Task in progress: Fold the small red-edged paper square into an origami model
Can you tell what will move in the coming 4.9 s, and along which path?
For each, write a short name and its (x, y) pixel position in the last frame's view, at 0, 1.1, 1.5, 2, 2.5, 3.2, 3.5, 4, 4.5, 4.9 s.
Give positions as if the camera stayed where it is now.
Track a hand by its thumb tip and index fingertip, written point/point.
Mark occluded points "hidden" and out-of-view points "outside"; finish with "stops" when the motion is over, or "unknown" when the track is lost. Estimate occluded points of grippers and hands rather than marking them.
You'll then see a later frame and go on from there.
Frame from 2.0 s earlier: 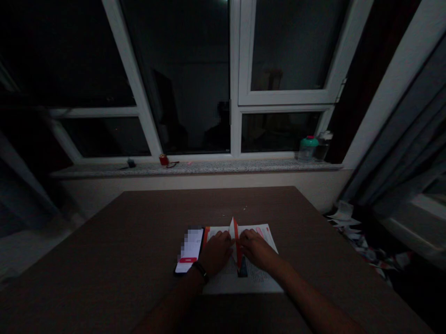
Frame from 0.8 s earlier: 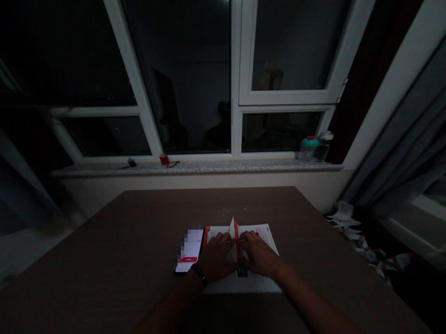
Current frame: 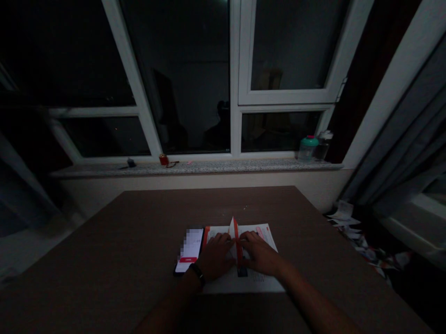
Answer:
left hand: (236, 260)/(239, 244) (233, 258)/(238, 243) (230, 256)/(238, 242) (239, 267)/(238, 244) (240, 265)/(238, 244) (230, 246)/(235, 251) (235, 265)/(238, 251) (232, 256)/(238, 246) (229, 247)/(233, 252) (232, 258)/(234, 249)
right hand: (240, 264)/(235, 247) (241, 256)/(233, 243) (242, 254)/(233, 243) (243, 257)/(233, 243) (243, 257)/(236, 246) (245, 247)/(237, 251) (242, 262)/(237, 252) (245, 247)/(239, 247) (245, 246)/(236, 249) (241, 258)/(237, 248)

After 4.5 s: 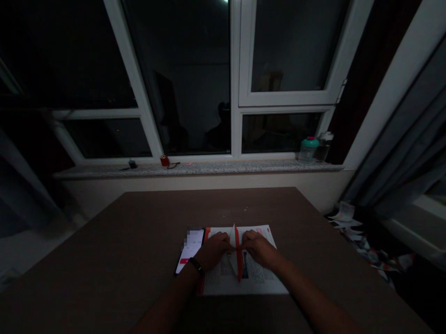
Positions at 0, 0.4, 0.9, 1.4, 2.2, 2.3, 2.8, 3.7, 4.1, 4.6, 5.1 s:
left hand: (229, 248)/(233, 254) (232, 260)/(235, 251) (236, 261)/(237, 246) (233, 264)/(237, 245) (231, 256)/(234, 250) (230, 256)/(234, 251) (229, 256)/(236, 242) (236, 255)/(235, 252) (233, 252)/(232, 254) (231, 249)/(229, 251) (231, 247)/(229, 250)
right hand: (246, 248)/(237, 251) (242, 260)/(238, 250) (240, 261)/(237, 248) (240, 253)/(238, 247) (242, 258)/(236, 246) (243, 258)/(236, 245) (244, 263)/(237, 241) (241, 257)/(238, 253) (240, 253)/(239, 254) (240, 250)/(241, 251) (241, 249)/(241, 250)

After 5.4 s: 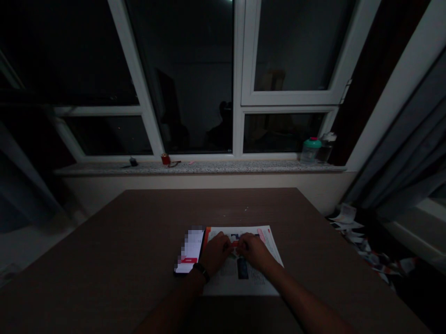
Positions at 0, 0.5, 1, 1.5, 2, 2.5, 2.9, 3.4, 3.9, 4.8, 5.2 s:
left hand: (230, 247)/(229, 250) (228, 248)/(230, 249) (226, 248)/(228, 248) (230, 250)/(232, 255) (229, 251)/(234, 255) (230, 253)/(236, 255) (231, 253)/(236, 255) (230, 250)/(233, 252) (229, 250)/(231, 246) (232, 254)/(233, 247) (233, 259)/(234, 251)
right hand: (240, 249)/(241, 250) (243, 249)/(241, 248) (247, 249)/(239, 250) (245, 251)/(238, 256) (247, 255)/(237, 255) (244, 256)/(233, 253) (243, 257)/(231, 253) (247, 251)/(239, 248) (243, 260)/(233, 258) (245, 261)/(238, 255) (243, 265)/(239, 256)

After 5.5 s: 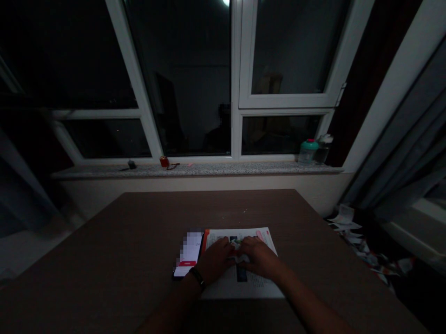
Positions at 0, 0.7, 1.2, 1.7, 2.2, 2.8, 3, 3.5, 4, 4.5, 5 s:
left hand: (233, 261)/(235, 254) (232, 252)/(234, 255) (235, 253)/(235, 253) (233, 252)/(233, 251) (233, 251)/(233, 252) (229, 251)/(233, 253) (229, 251)/(233, 252) (230, 251)/(231, 257) (231, 258)/(232, 253) (232, 263)/(234, 253) (231, 264)/(233, 252)
right hand: (242, 268)/(238, 258) (240, 256)/(240, 257) (240, 255)/(238, 258) (241, 252)/(241, 254) (241, 253)/(241, 253) (246, 251)/(241, 253) (245, 251)/(240, 254) (240, 252)/(238, 251) (241, 253)/(236, 248) (242, 261)/(236, 249) (243, 263)/(237, 250)

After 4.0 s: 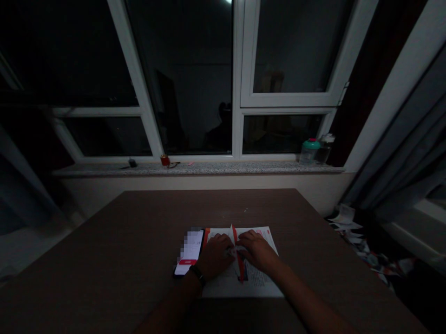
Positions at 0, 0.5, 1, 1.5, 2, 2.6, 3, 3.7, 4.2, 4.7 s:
right hand: (241, 252)/(236, 247) (243, 260)/(236, 248) (243, 262)/(237, 249) (243, 261)/(236, 250) (243, 262)/(237, 253) (245, 261)/(238, 253) (244, 260)/(235, 252) (247, 272)/(243, 269) (244, 251)/(244, 253) (241, 250)/(243, 251)

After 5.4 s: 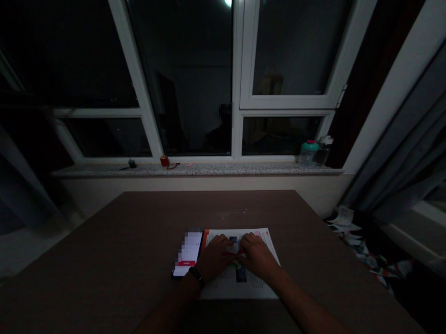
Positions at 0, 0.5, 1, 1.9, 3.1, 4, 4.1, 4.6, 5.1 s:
left hand: (234, 256)/(234, 248) (232, 259)/(232, 244) (232, 261)/(232, 249) (230, 254)/(228, 252) (228, 255)/(234, 255) (233, 257)/(232, 258) (233, 256)/(232, 257) (232, 252)/(231, 255) (231, 252)/(231, 251)
right hand: (238, 256)/(242, 253) (239, 259)/(241, 255) (241, 258)/(241, 252) (241, 259)/(235, 242) (246, 254)/(240, 253) (242, 259)/(240, 257) (241, 257)/(241, 257) (242, 251)/(242, 253) (242, 252)/(241, 253)

